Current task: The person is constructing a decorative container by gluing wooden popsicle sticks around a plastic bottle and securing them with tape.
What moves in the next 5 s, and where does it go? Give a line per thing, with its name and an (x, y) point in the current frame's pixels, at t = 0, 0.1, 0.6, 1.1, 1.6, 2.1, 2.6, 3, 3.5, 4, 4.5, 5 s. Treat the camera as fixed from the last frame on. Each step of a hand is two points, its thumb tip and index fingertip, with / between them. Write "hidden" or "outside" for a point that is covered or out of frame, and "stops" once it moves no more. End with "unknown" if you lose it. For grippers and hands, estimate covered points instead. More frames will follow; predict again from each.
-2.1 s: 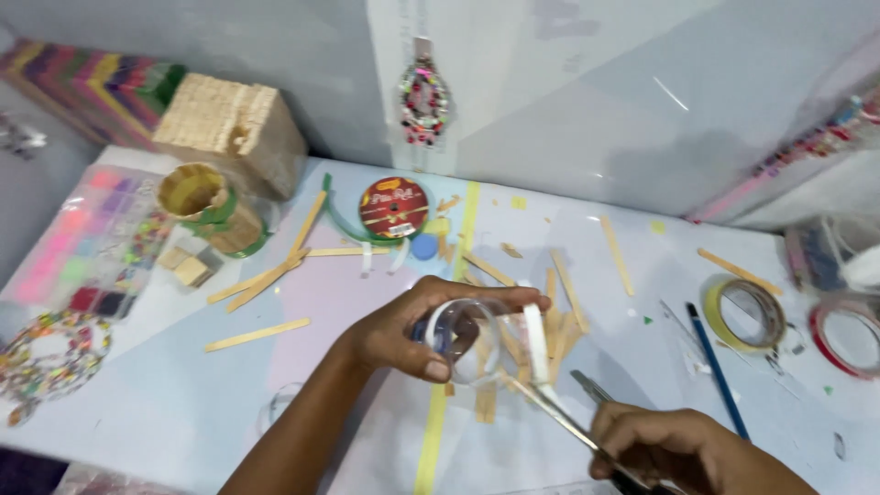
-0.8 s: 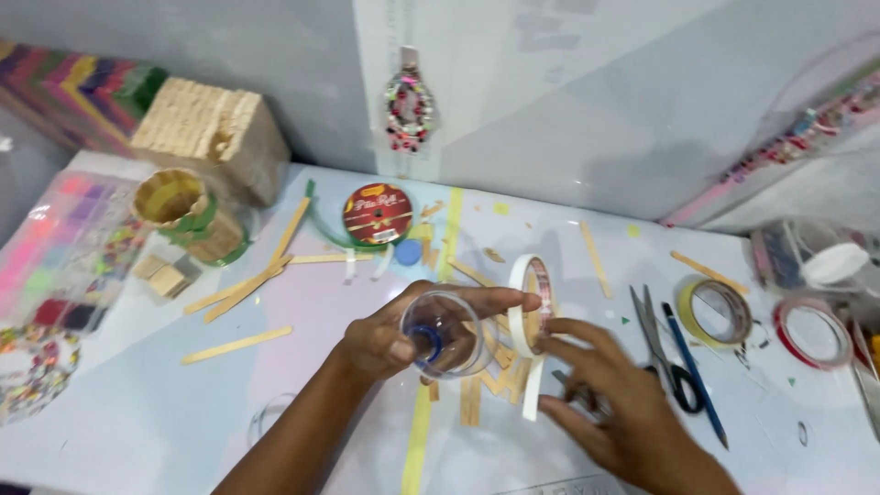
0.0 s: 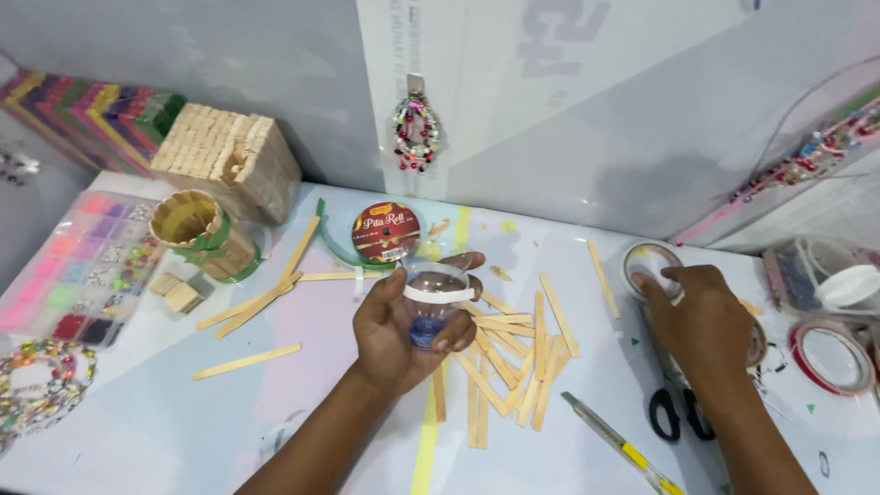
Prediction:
clear plastic bottle top with blue neck: (435, 302) (435, 306) (438, 308) (431, 296) (419, 287) (422, 295) (430, 300) (434, 297) (447, 287) (443, 290) (429, 291) (427, 293)
white tape backing strip: (440, 294) (440, 298) (441, 303) (437, 292) (432, 291) (433, 292) (435, 292) (439, 289) (451, 278) (449, 283) (434, 277) (431, 286)
left hand: (404, 271)/(480, 262) (402, 270)/(484, 264) (403, 273)/(483, 273) (404, 272)/(460, 256) (410, 269)/(431, 240) (390, 264)/(452, 232) (388, 259)/(466, 234) (400, 275)/(467, 247) (419, 258)/(449, 232) (428, 267)/(451, 237) (394, 256)/(453, 236) (390, 260)/(456, 243)
right hand: (640, 278)/(663, 277) (624, 280)/(632, 272) (474, 305)/(475, 307) (473, 307)/(475, 318) (477, 323)/(474, 336) (480, 295)/(478, 303) (470, 295)/(473, 308) (474, 292)/(472, 304) (483, 292)/(481, 297) (488, 293)/(469, 290) (469, 301)/(466, 280) (476, 298)/(472, 281)

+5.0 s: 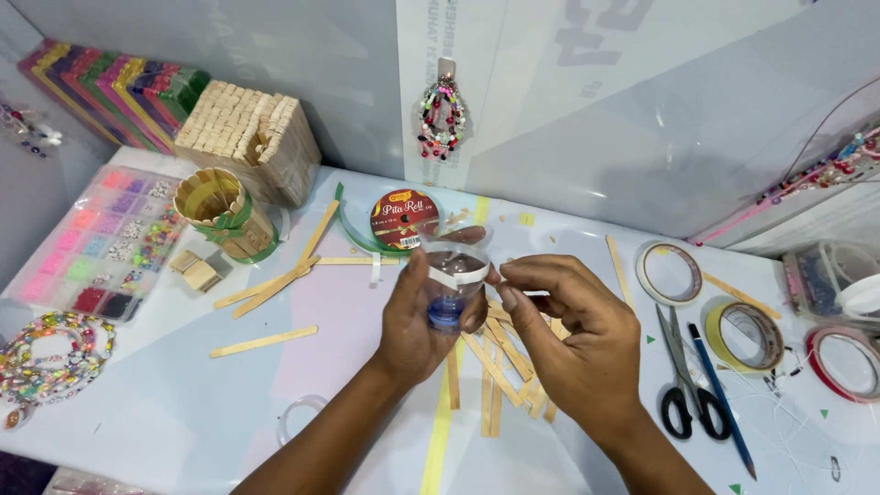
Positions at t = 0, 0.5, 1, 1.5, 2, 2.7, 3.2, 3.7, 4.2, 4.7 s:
clear plastic bottle top with blue neck: (452, 285) (469, 291) (480, 299) (484, 302) (481, 303) (479, 301) (477, 284) (453, 288) (446, 271) (436, 269)
white tape backing strip: (459, 278) (472, 277) (489, 286) (495, 288) (487, 281) (485, 286) (478, 287) (467, 282) (454, 295) (441, 294)
left hand: (419, 250)/(483, 236) (430, 251)/(491, 239) (465, 260)/(505, 255) (473, 264)/(509, 261) (458, 253)/(508, 282) (457, 255)/(507, 254) (443, 264)/(478, 234) (445, 253)/(472, 246) (440, 255)/(443, 233) (403, 251)/(426, 220)
right hand: (507, 293)/(503, 275) (499, 298)/(521, 274) (502, 298)/(512, 273) (511, 297)/(505, 266) (504, 298)/(514, 267) (506, 300)/(514, 260) (504, 296)/(505, 306) (509, 299)/(509, 316) (485, 342)/(490, 356) (495, 336)/(499, 347)

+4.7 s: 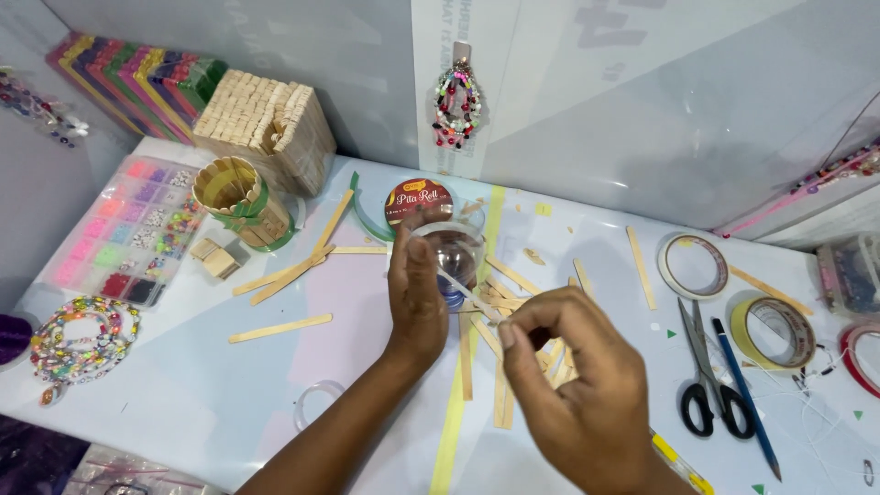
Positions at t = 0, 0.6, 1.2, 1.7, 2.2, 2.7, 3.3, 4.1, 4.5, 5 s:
clear plastic bottle top with blue neck: (450, 258) (465, 275) (475, 259) (470, 261) (454, 258) (417, 243) (396, 230) (465, 283) (472, 286) (478, 288)
yellow utility knife: (668, 454) (668, 454) (668, 454) (668, 454) (668, 454) (668, 454) (629, 404) (524, 280) (516, 274) (512, 263)
white tape backing strip: (454, 283) (471, 288) (479, 270) (464, 265) (448, 230) (434, 224) (413, 212) (464, 264) (469, 266) (476, 259)
left hand: (416, 239)/(440, 209) (411, 244)/(483, 231) (418, 234)/(477, 211) (480, 258)/(479, 219) (444, 245)/(463, 242) (369, 213)/(449, 214) (344, 200)/(429, 187) (417, 241)/(500, 238) (425, 242)/(509, 245) (436, 236)/(521, 247)
right hand: (508, 326)/(512, 338) (526, 285)/(528, 297) (528, 272)/(527, 279) (519, 278)/(518, 286) (505, 315)/(516, 280) (622, 342)/(611, 329) (636, 412)/(646, 414) (519, 306)/(506, 267) (529, 295)/(518, 257) (534, 290)/(520, 252)

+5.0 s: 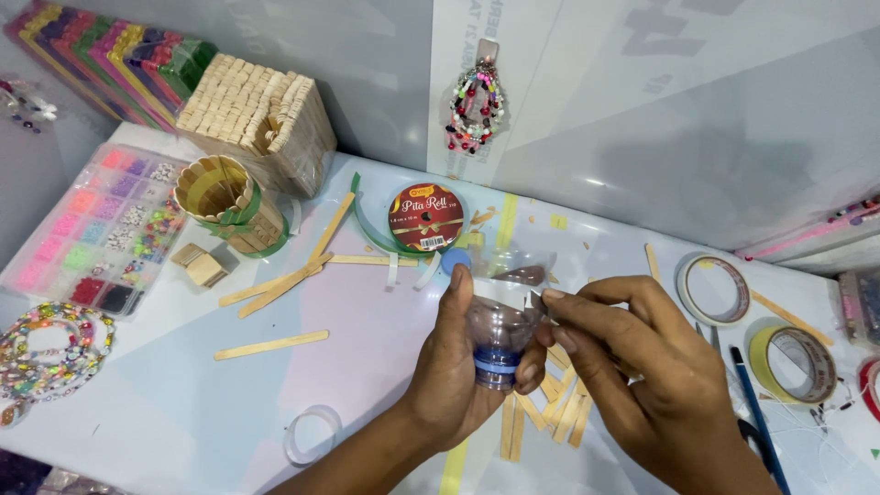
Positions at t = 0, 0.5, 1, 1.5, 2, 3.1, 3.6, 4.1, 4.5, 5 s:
clear plastic bottle top with blue neck: (502, 326) (506, 323) (500, 319) (503, 319) (502, 319) (491, 305) (559, 369) (522, 307) (488, 293) (483, 280)
yellow utility knife: (564, 327) (563, 330) (568, 340) (565, 341) (565, 341) (619, 357) (656, 303) (751, 422) (778, 440) (752, 440)
white tape backing strip: (500, 293) (507, 294) (501, 289) (503, 291) (504, 292) (557, 277) (577, 277) (596, 316) (603, 320) (597, 324)
left hand: (457, 266)/(551, 280) (461, 265)/(552, 280) (450, 261)/(538, 281) (452, 266)/(540, 280) (454, 265)/(544, 286) (444, 255)/(529, 250) (541, 341)/(569, 278) (505, 273)/(528, 261) (466, 238)/(514, 261) (498, 294)/(509, 243)
right hand: (570, 337)/(556, 293) (576, 331)/(558, 288) (573, 350)/(560, 305) (567, 352)/(553, 303) (559, 348)/(548, 299) (613, 311)/(583, 278) (632, 242)/(604, 215) (756, 392)/(688, 343) (795, 416)/(751, 363) (763, 422)/(718, 372)

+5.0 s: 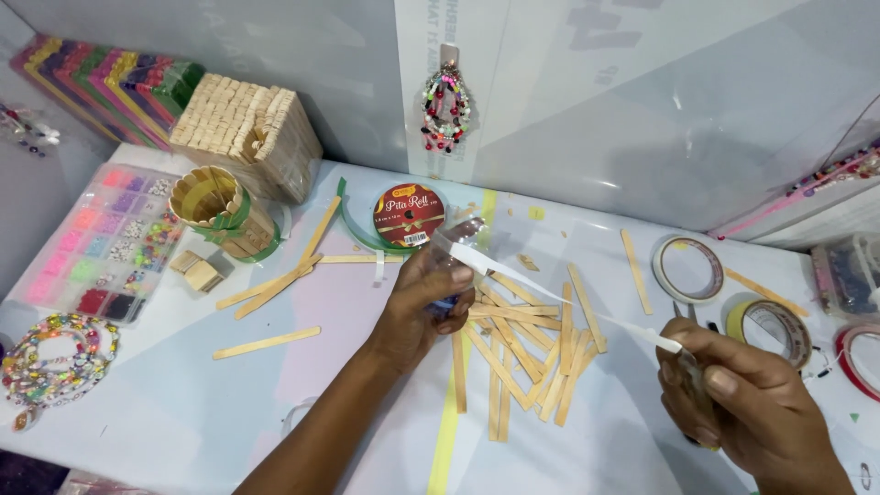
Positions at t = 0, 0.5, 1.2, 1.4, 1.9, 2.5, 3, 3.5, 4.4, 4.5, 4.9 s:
clear plastic bottle top with blue neck: (454, 264) (455, 269) (451, 265) (449, 264) (443, 250) (442, 244) (451, 236) (473, 242) (476, 234) (480, 237) (483, 239)
yellow utility knife: (696, 388) (685, 379) (689, 374) (690, 377) (795, 387) (728, 354) (636, 355) (681, 472) stops
white tape backing strip: (564, 300) (562, 303) (563, 298) (565, 303) (724, 292) (580, 263) (580, 263) (580, 263) hidden hidden hidden
wooden popsicle stick: hidden hidden hidden hidden hidden hidden hidden hidden (558, 285) (568, 277) (534, 250)
left hand: (466, 274)/(479, 230) (471, 268)/(484, 241) (484, 278)/(489, 244) (490, 284)/(485, 245) (487, 290)/(472, 219) (479, 277)/(463, 239) (468, 268)/(465, 256) (455, 271)/(480, 241) (447, 256)/(477, 228) (450, 259)/(481, 232) (455, 264)/(490, 236)
right hand: (714, 376)/(672, 334) (712, 373)/(671, 328) (713, 370)/(672, 324) (713, 375)/(665, 333) (826, 351)/(805, 337) (725, 368)/(722, 319) (615, 363)/(630, 329) (539, 331)/(537, 323) (555, 317)/(558, 304) (566, 297)/(565, 283) (525, 264)/(525, 257)

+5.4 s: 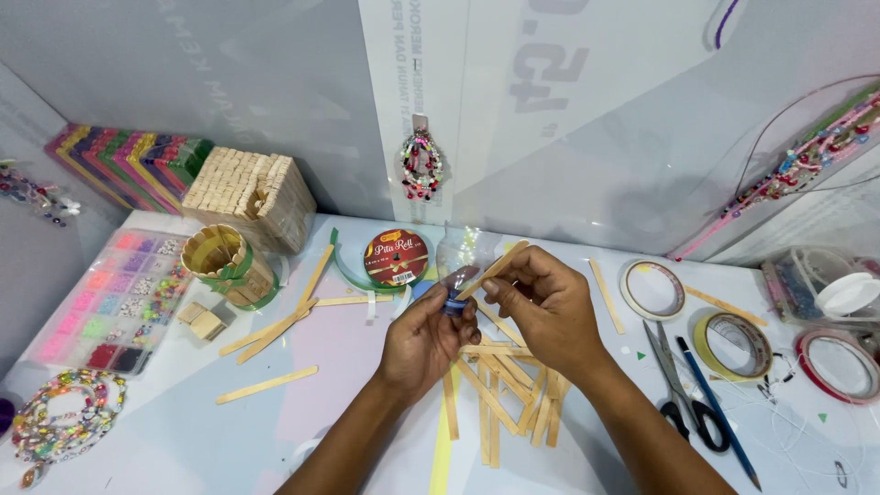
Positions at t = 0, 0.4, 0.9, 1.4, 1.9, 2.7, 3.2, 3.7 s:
left hand: (440, 290)/(472, 264) (458, 298)/(472, 270) (463, 301)/(466, 266) (468, 304)/(470, 266) (470, 306)/(475, 267) (470, 308)/(477, 267) (454, 305)/(474, 266) (468, 325)/(468, 262)
right hand: (483, 284)/(488, 276) (489, 283)/(493, 277) (491, 280)/(502, 277) (505, 260)/(524, 216) (503, 254)/(505, 264) (495, 276)/(492, 263) (491, 275)/(488, 259) (487, 277)/(485, 263)

